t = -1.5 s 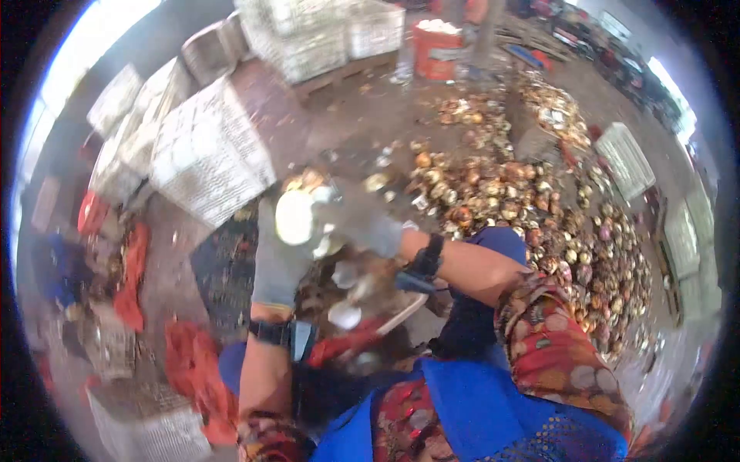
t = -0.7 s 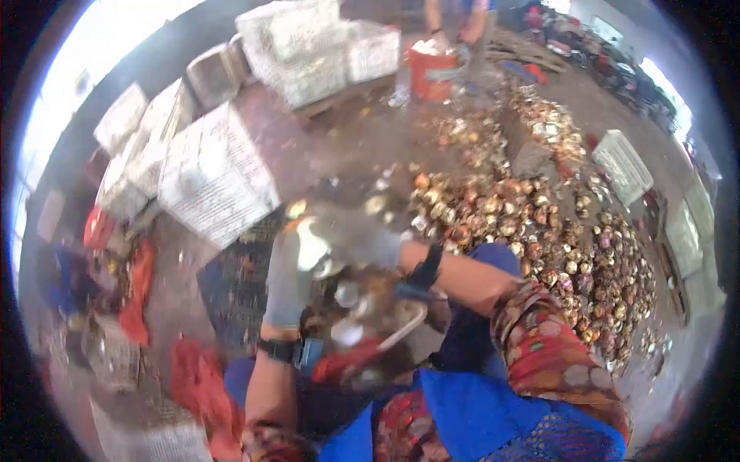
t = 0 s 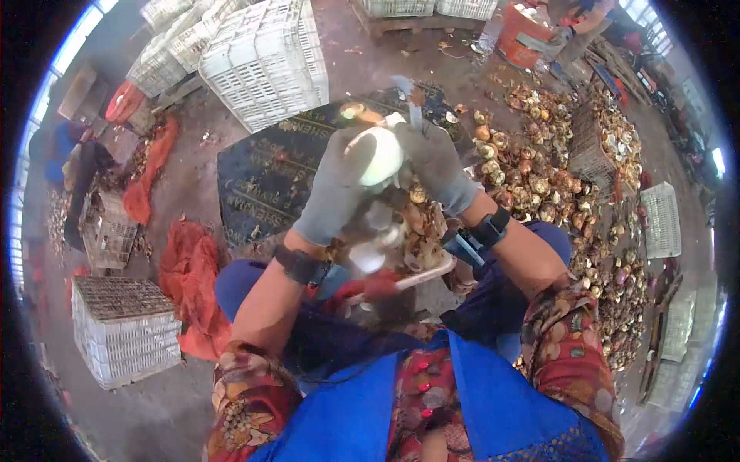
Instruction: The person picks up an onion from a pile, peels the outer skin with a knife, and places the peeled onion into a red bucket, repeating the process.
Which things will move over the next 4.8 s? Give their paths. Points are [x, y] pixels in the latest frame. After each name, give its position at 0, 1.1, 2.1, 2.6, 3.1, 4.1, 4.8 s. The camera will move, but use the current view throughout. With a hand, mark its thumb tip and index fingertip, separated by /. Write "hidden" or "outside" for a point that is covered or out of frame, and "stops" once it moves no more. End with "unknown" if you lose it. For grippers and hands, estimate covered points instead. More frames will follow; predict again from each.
small curved peeling knife: [413, 106] [421, 104] [418, 101] [417, 99] [436, 91] [398, 140] [422, 107]
large white onion: [376, 156] [358, 128] [353, 129] [369, 142] [384, 149] [359, 131] [366, 137]
left hand: [371, 145]/[371, 132] [327, 120]/[368, 101] [374, 138]/[372, 116] [383, 157]/[374, 125] [388, 158]/[394, 134] [361, 136]/[367, 115] [383, 150]/[376, 126]
right hand: [390, 141]/[385, 138] [429, 106]/[416, 115] [409, 150]/[408, 144] [400, 131]/[396, 123] [422, 115]/[418, 135] [424, 155]/[408, 138] [404, 137]/[409, 128]

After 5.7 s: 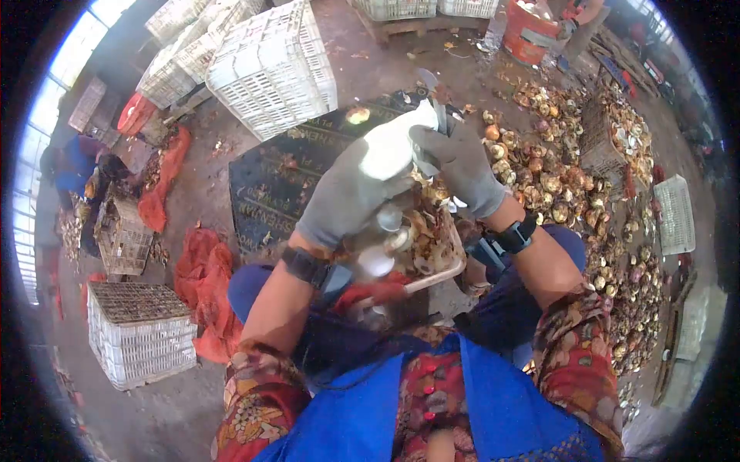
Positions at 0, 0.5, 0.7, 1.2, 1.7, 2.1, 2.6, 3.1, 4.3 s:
small curved peeling knife: [438, 106] [491, 71] [411, 151] [432, 95] [388, 142] [537, 312] [598, 422] [611, 459] hidden
large white onion: [385, 152] [358, 139] [336, 127] [347, 130] [346, 134] [407, 153] [657, 377] hidden hidden
left hand: [390, 161]/[399, 144] [353, 147]/[367, 124] [346, 146]/[336, 104] [367, 155]/[341, 106] [369, 160]/[343, 106] [419, 185]/[396, 118] [386, 171]/[393, 151] [384, 185]/[388, 169] [396, 189]/[398, 172]
right hand: [421, 135]/[410, 140] [466, 113]/[449, 108] [435, 173]/[422, 156] [418, 132]/[416, 138] [407, 157]/[393, 133] [430, 141]/[408, 149] [659, 390]/[657, 379] [616, 448]/[608, 449] [563, 243]/[561, 227]

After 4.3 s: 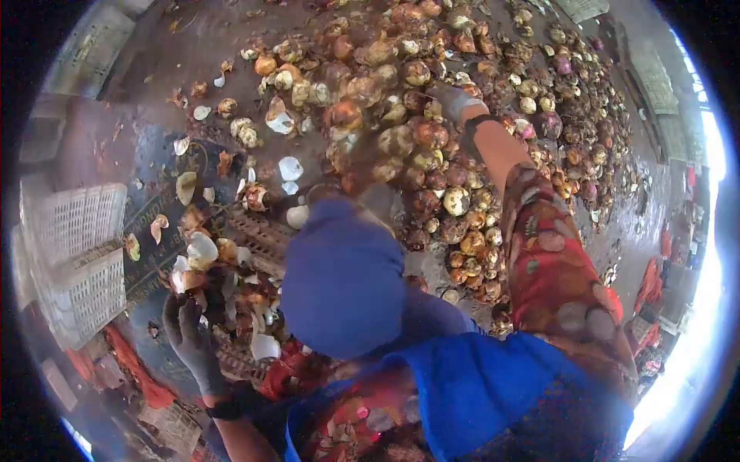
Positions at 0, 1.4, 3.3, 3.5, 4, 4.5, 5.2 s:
small curved peeling knife: hidden hidden [348, 129] [343, 125] [302, 99] [235, 224] [199, 350]
yellowish mottled onion: hidden hidden [332, 149] [329, 151] [289, 138] [172, 372] [193, 352]
left hand: [201, 315]/[186, 298] [184, 335]/[167, 316] [182, 306]/[173, 288] [181, 304]/[175, 287] [178, 312]/[166, 291] [189, 383]/[157, 353] [202, 353]/[173, 350]
right hand: [448, 108]/[430, 90] [412, 109]/[411, 96] [339, 149]/[332, 137] [335, 146]/[335, 142] [308, 119]/[310, 126] [163, 375]/[176, 373] [222, 360]/[206, 351]

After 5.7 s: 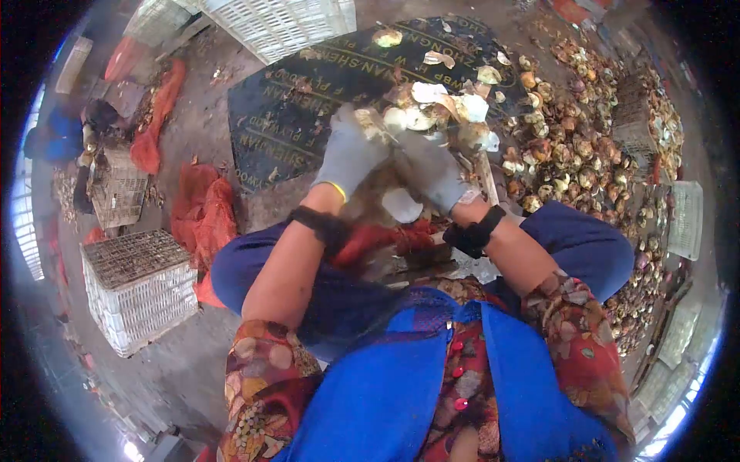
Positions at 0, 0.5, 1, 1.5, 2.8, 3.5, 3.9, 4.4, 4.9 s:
small curved peeling knife: [390, 135] [391, 136] hidden hidden [408, 133] [399, 153] [381, 149] [388, 150] [395, 151]
yellowish mottled onion: [368, 126] [370, 125] [374, 124] [385, 125] [338, 139] [363, 138] stops
left hand: [385, 138]/[352, 109] [383, 136]/[358, 115] [386, 135]/[362, 113] [386, 149]/[364, 111] [357, 154]/[329, 114] [380, 156]/[345, 112] [379, 154]/[346, 114] [378, 147]/[350, 118] [382, 148]/[355, 118]
right hand: [398, 153]/[396, 143] [394, 151]/[395, 143] [391, 149]/[391, 135] [398, 164]/[405, 154] [397, 155]/[402, 152] [396, 163]/[392, 152] [389, 159]/[394, 160] [384, 165]/[394, 155] [393, 177]/[399, 167]

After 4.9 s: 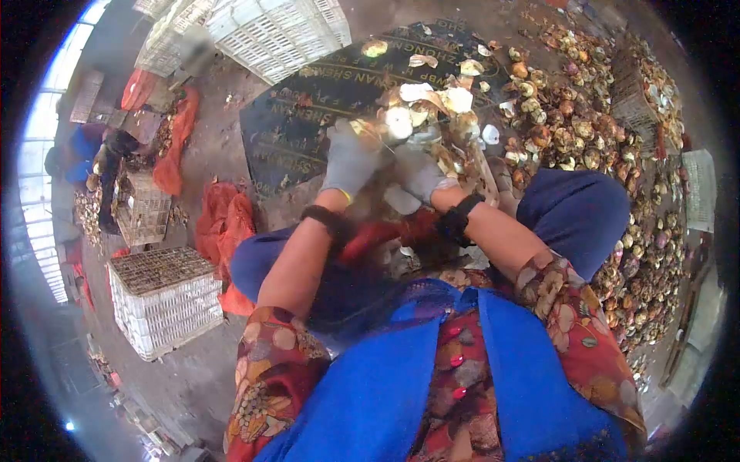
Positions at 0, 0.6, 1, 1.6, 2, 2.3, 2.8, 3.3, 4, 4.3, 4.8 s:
small curved peeling knife: [387, 147] [393, 149] [391, 119] [398, 67] [415, 27] [413, 31] [423, 15] [406, 42] [407, 75] [427, 38] [443, 23]
yellowish mottled onion: [362, 135] [353, 140] [327, 100] [345, 62] [373, 57] [386, 64] [401, 92] [380, 78] [385, 86] [404, 76] [412, 50]
left hand: [377, 146]/[349, 122] [358, 129]/[325, 129] [314, 101]/[336, 91] [334, 55]/[337, 44] [391, 64]/[376, 43] [406, 72]/[401, 51] [414, 99]/[408, 67] [367, 62]/[377, 53] [405, 88]/[401, 74] [381, 95]/[371, 69] [405, 86]/[365, 42]
right hand: [388, 170]/[394, 161] [392, 171]/[391, 171] [385, 143]/[388, 144] [423, 81]/[418, 77] [398, 61]/[399, 48] [402, 72]/[393, 40] [424, 47]/[420, 41] [397, 71]/[398, 80] [402, 109]/[402, 76] [413, 78]/[417, 66] [442, 42]/[430, 51]

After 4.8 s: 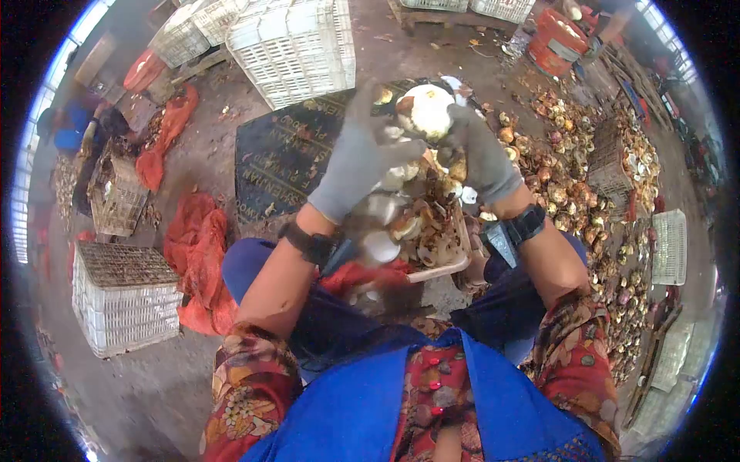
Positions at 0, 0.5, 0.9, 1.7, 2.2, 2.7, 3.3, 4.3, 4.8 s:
small curved peeling knife: [459, 94] [451, 94] [457, 96] [616, 426] outside hidden hidden [449, 98] [388, 149]
yellowish mottled onion: [425, 113] [419, 127] [425, 116] [600, 427] hidden hidden hidden hidden hidden
reddish-brown onion: hidden hidden hidden hidden hidden hidden hidden [436, 141] [361, 149]
left hand: [414, 146]/[387, 96] [422, 149]/[404, 106] [421, 156]/[400, 107] [428, 213]/[430, 200] [421, 209]/[420, 188] [415, 190]/[424, 169] [428, 185]/[437, 166] [425, 136]/[440, 119] [368, 149]/[376, 130]
right hand: [455, 111]/[441, 117] [439, 120]/[430, 133] [447, 98]/[421, 101] [601, 425]/[606, 428] [562, 461]/outside [561, 329]/[563, 327] [539, 260]/[550, 244] [461, 125]/[433, 124] [414, 167]/[413, 156]

